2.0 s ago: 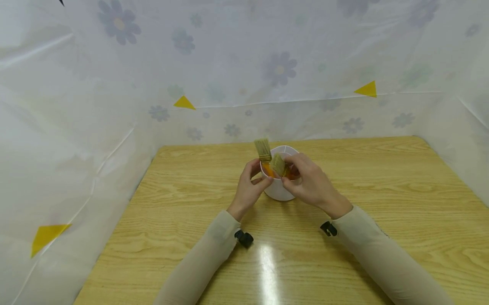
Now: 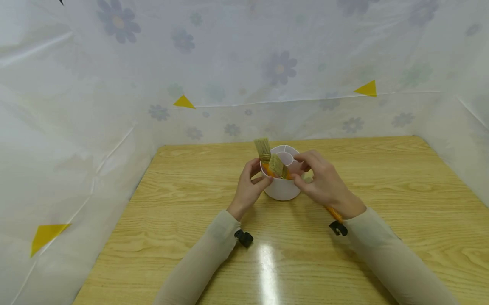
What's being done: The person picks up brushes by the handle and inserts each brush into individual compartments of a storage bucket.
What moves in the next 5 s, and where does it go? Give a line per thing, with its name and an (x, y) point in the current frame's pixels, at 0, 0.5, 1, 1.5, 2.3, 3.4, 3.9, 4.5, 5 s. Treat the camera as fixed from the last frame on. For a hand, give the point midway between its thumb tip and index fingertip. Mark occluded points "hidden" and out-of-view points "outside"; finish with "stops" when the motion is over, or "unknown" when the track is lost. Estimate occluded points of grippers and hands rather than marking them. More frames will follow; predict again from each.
orange-handled paintbrush: (264, 157) (264, 157) (264, 157) (265, 157) (265, 154) (266, 152) (267, 149) stops
right hand: (296, 168) (307, 166) (317, 163) (322, 162) (325, 160) (327, 159) (328, 160) (327, 160) (326, 164)

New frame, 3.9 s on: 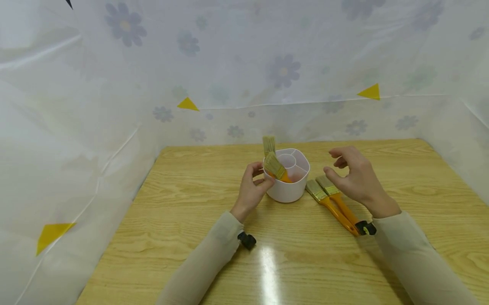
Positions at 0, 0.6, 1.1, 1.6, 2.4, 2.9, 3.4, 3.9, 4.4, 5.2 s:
right hand: (331, 162) (331, 163) (329, 167) (329, 169) (330, 171) (332, 173) (333, 178) (336, 181) (337, 186) (337, 192)

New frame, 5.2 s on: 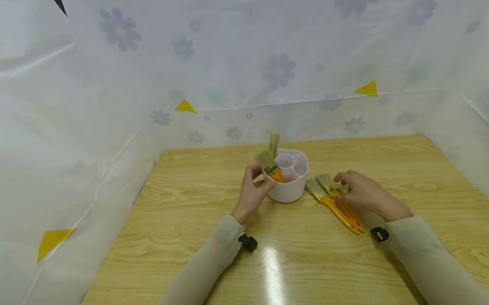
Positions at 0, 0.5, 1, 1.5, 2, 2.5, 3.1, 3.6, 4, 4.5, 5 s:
orange-handled paintbrush: (335, 194) (335, 194) (335, 194) (337, 193) (341, 193) (344, 193) stops

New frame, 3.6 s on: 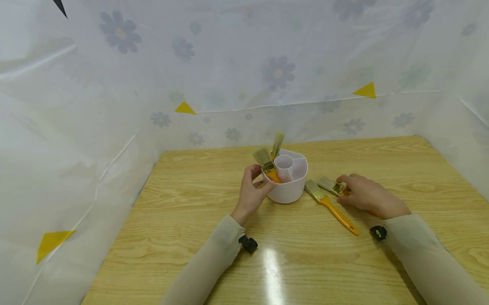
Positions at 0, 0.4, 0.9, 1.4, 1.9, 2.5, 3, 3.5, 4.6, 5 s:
orange-handled paintbrush: (344, 192) (344, 192) (343, 193) (343, 193) (343, 192) (343, 189) (343, 185) (342, 181) (341, 176) (337, 172)
right hand: (339, 191) (339, 192) (339, 193) (340, 192) (339, 190) (339, 188) (339, 184) (336, 181) (334, 172) (331, 168)

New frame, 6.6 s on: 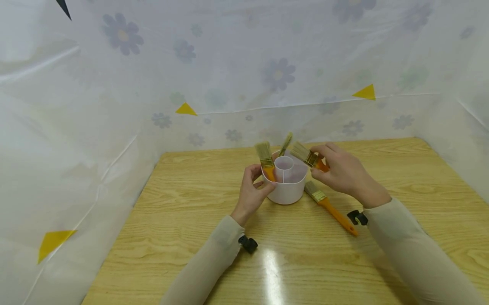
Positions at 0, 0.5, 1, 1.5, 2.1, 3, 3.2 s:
orange-handled paintbrush: (320, 164) (316, 162) (312, 159) (307, 158) (302, 156) (295, 150) (295, 149)
right hand: (313, 161) (309, 159) (306, 156) (302, 155) (297, 153) (290, 146) (289, 145)

